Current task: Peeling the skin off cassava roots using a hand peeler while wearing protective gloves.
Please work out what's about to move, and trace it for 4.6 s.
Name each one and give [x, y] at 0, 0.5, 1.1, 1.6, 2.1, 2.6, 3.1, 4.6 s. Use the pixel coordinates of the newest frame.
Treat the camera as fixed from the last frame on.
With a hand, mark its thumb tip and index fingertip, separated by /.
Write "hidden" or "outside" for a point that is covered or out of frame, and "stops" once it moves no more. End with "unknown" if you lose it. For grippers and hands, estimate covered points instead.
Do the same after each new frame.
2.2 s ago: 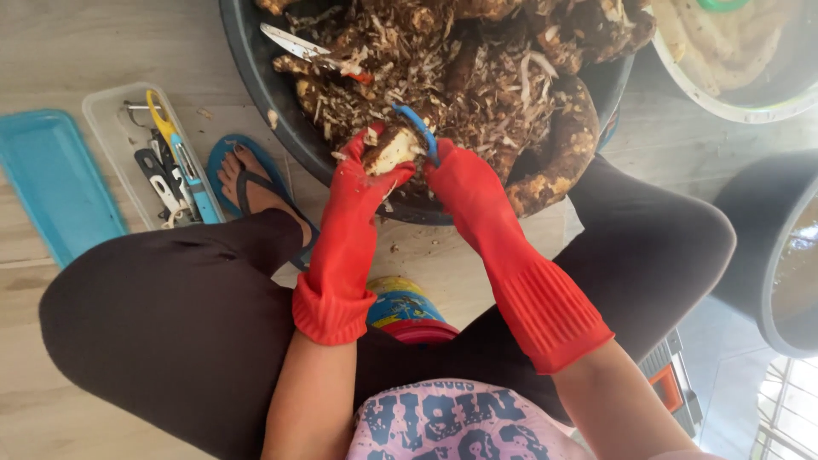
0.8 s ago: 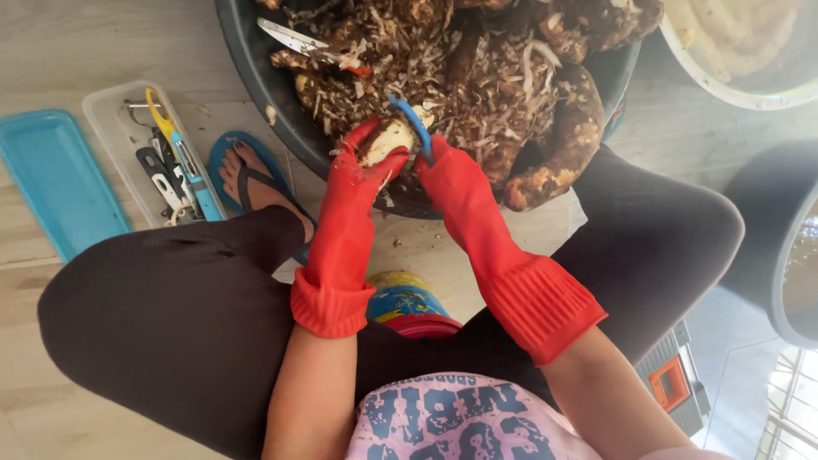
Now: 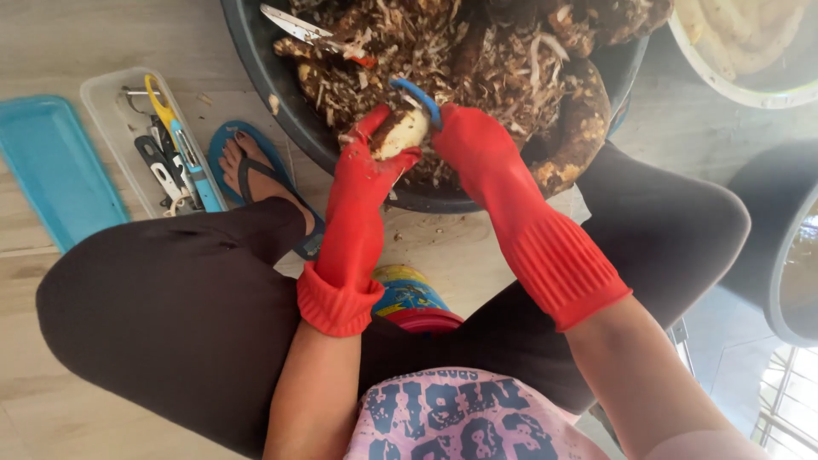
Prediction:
blue hand peeler: [423, 98] [406, 133] [403, 145] [402, 130] [450, 109] [427, 123] [421, 121] [412, 144]
partly peeled cassava root: [401, 133] [412, 131] [410, 134] [408, 127] [430, 130] [415, 129] [418, 140] [423, 128]
left hand: [427, 159]/[391, 111] [433, 149]/[380, 99] [416, 142]/[396, 128] [420, 154]/[394, 116] [450, 161]/[430, 101] [429, 154]/[411, 110] [438, 147]/[408, 113] [449, 157]/[426, 111]
right hand: [438, 132]/[447, 126] [427, 167]/[429, 164] [419, 178]/[425, 175] [418, 173]/[427, 173] [446, 156]/[451, 150] [425, 177]/[439, 169] [445, 168]/[460, 155] [415, 181]/[434, 192]

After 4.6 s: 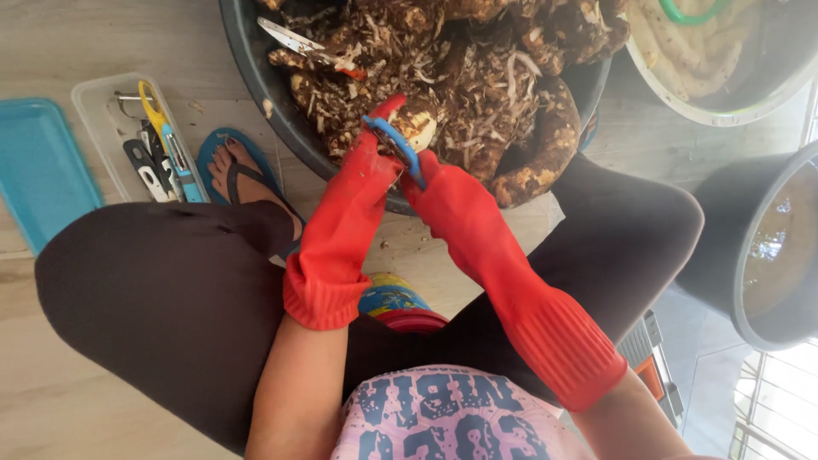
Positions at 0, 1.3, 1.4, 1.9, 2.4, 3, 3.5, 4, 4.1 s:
blue hand peeler: [400, 142] [440, 116] [444, 114] [433, 107] [400, 122] [432, 115] [430, 114] [399, 141] [402, 137]
left hand: [435, 157]/[412, 116] [420, 146]/[396, 97] [420, 146]/[394, 98] [436, 157]/[410, 105] [392, 159]/[387, 106] [423, 161]/[401, 109] [406, 155]/[388, 115] [398, 169]/[382, 134] [410, 166]/[384, 130]
right hand: [403, 176]/[421, 188] [445, 150]/[454, 151] [442, 151]/[448, 154] [432, 150]/[443, 150] [466, 187]/[441, 167] [448, 151]/[454, 154] [430, 150]/[439, 145] [405, 180]/[418, 180] [407, 181]/[418, 175]

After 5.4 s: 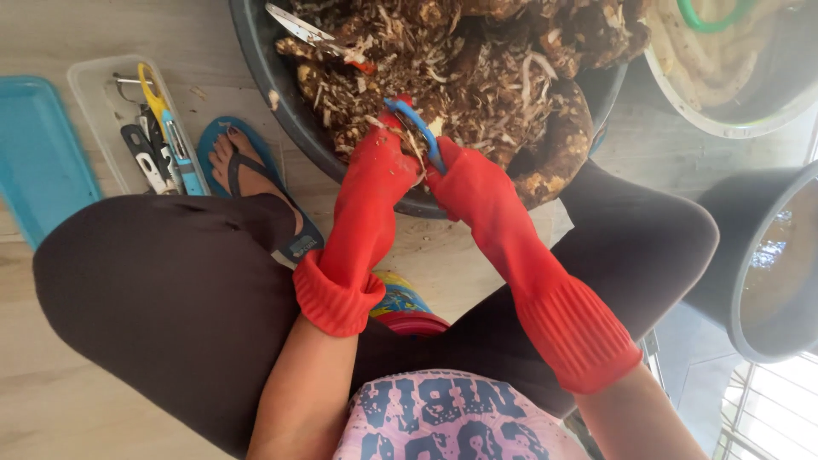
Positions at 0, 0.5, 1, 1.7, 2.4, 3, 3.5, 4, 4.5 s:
blue hand peeler: [423, 128] [426, 113] [451, 94] [444, 131] [430, 109] [439, 100] [420, 125] [403, 148] [441, 126]
partly peeled cassava root: [417, 134] [415, 133] [414, 121] [444, 126] [419, 138] [420, 131] [421, 141] [416, 139] [418, 149]
left hand: [421, 155]/[406, 115] [421, 152]/[412, 108] [428, 143]/[405, 97] [438, 160]/[433, 122] [359, 198]/[363, 171] [401, 174]/[412, 151] [411, 162]/[429, 144] [409, 172]/[411, 152] [415, 171]/[407, 141]
right hand: [425, 172]/[430, 173] [431, 155]/[435, 147] [457, 132]/[454, 130] [444, 176]/[450, 177] [444, 149]/[446, 141] [447, 135]/[450, 127] [441, 164]/[446, 148] [430, 183]/[436, 165] [459, 156]/[467, 142]

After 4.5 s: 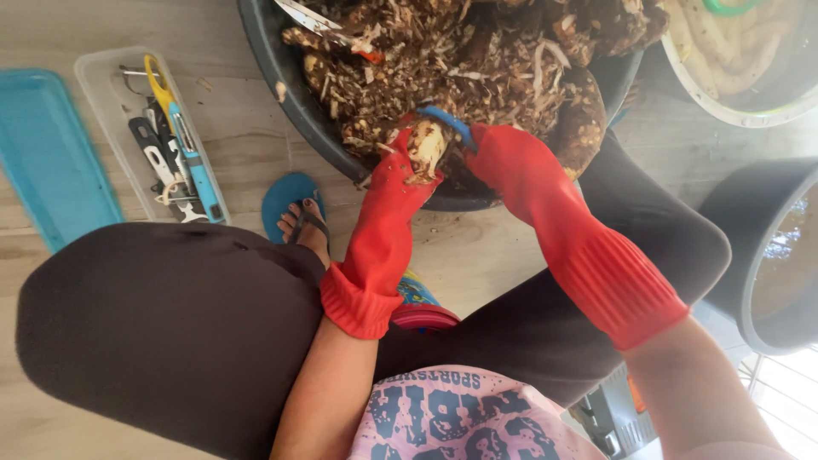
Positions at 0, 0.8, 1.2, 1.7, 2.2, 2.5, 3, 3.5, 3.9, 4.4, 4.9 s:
blue hand peeler: [451, 123] [439, 110] [443, 123] [436, 110] [442, 113] [449, 115] [440, 134] [412, 137] [424, 131] [426, 132] [497, 99]
partly peeled cassava root: [427, 144] [432, 142] [422, 142] [407, 135] [406, 138] [400, 134] [398, 141] [409, 128] [413, 120] [414, 119] [448, 71]
left hand: [424, 168]/[416, 137] [440, 175]/[407, 116] [418, 139]/[436, 115] [394, 126]/[402, 120] [363, 120]/[359, 118] [353, 118]/[343, 116] [356, 114]/[339, 108] [378, 113]/[367, 91] [388, 156]/[364, 123] [389, 143]/[379, 107] [448, 79]/[432, 28]
right hand: [469, 154]/[477, 139] [472, 144]/[478, 140] [445, 164]/[445, 157] [449, 147]/[453, 148] [455, 152]/[460, 154] [450, 158]/[456, 160] [437, 175]/[448, 171] [408, 174]/[418, 181] [415, 163]/[423, 173] [414, 164]/[418, 177] [473, 136]/[472, 149]

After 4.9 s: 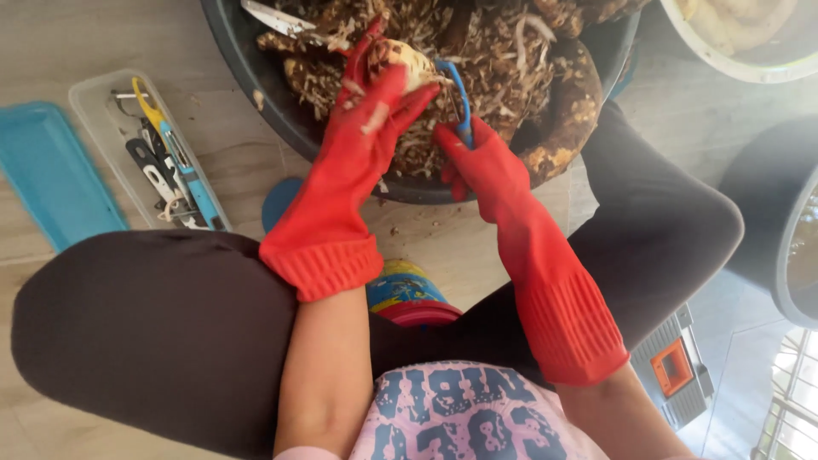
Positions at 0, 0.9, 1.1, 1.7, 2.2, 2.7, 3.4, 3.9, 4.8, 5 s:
blue hand peeler: [460, 89] [432, 22] [447, 7] [457, 6] [429, 29] [423, 59] [453, 51] [434, 32] [426, 45] [427, 43]
partly peeled cassava root: [400, 66] [424, 6] [434, 20] [464, 39] [456, 47] [445, 51] [444, 74] [457, 62] [459, 61] [467, 63]
left hand: [397, 76]/[380, 23] [443, 21]/outside [452, 31]/outside [490, 55]/[457, 13] [481, 62]/[450, 15] [462, 46]/[427, 15] [464, 48]/[413, 39] [480, 75]/[449, 35] [477, 82]/[444, 35] [477, 82]/[447, 40]
right hand: [439, 131]/[442, 144] [449, 62]/[456, 54] [450, 53]/[465, 64] [451, 54]/[470, 80] [436, 96]/[454, 100] [446, 105]/[464, 108] [451, 98]/[467, 102] [458, 90]/[471, 83] [451, 103]/[464, 105] [443, 110]/[457, 110]

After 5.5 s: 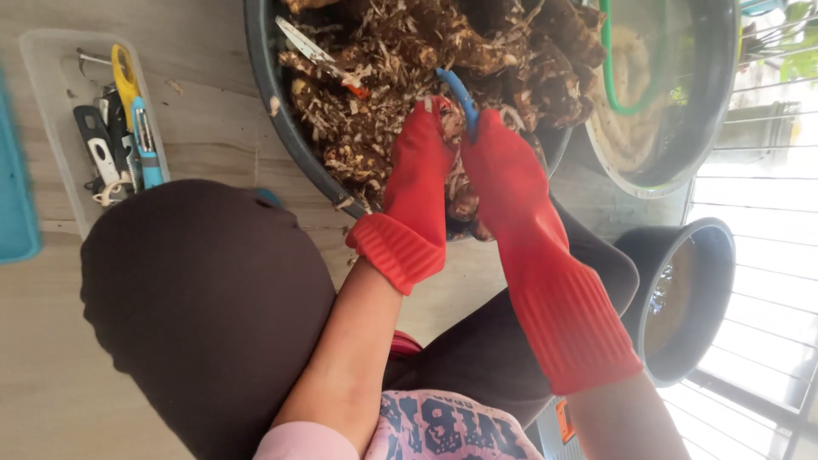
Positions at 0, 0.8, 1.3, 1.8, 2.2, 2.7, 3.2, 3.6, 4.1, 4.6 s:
blue hand peeler: [463, 97] [446, 115] [450, 121] [456, 134] [441, 157] [454, 163] [466, 177] [439, 164] [433, 165] [427, 171]
partly peeled cassava root: [450, 123] [437, 137] [430, 136] [429, 138] [432, 148] [435, 172] [444, 177] [427, 186] [423, 192] [429, 186]
left hand: [465, 140]/[444, 105] [423, 107]/[440, 113] [447, 146]/[431, 115] [422, 140]/[423, 106] [422, 174]/[432, 167] [442, 175]/[439, 179] [477, 154]/[463, 166] [456, 194]/[435, 189] [450, 209]/[416, 172] [440, 210]/[411, 170]
right hand: [468, 135]/[477, 141] [444, 165]/[451, 169] [456, 159]/[461, 172] [445, 169]/[453, 179] [433, 192]/[443, 204] [446, 189]/[445, 195] [456, 190]/[445, 202] [453, 198]/[455, 193] [469, 216]/[425, 186] [447, 200]/[446, 197]

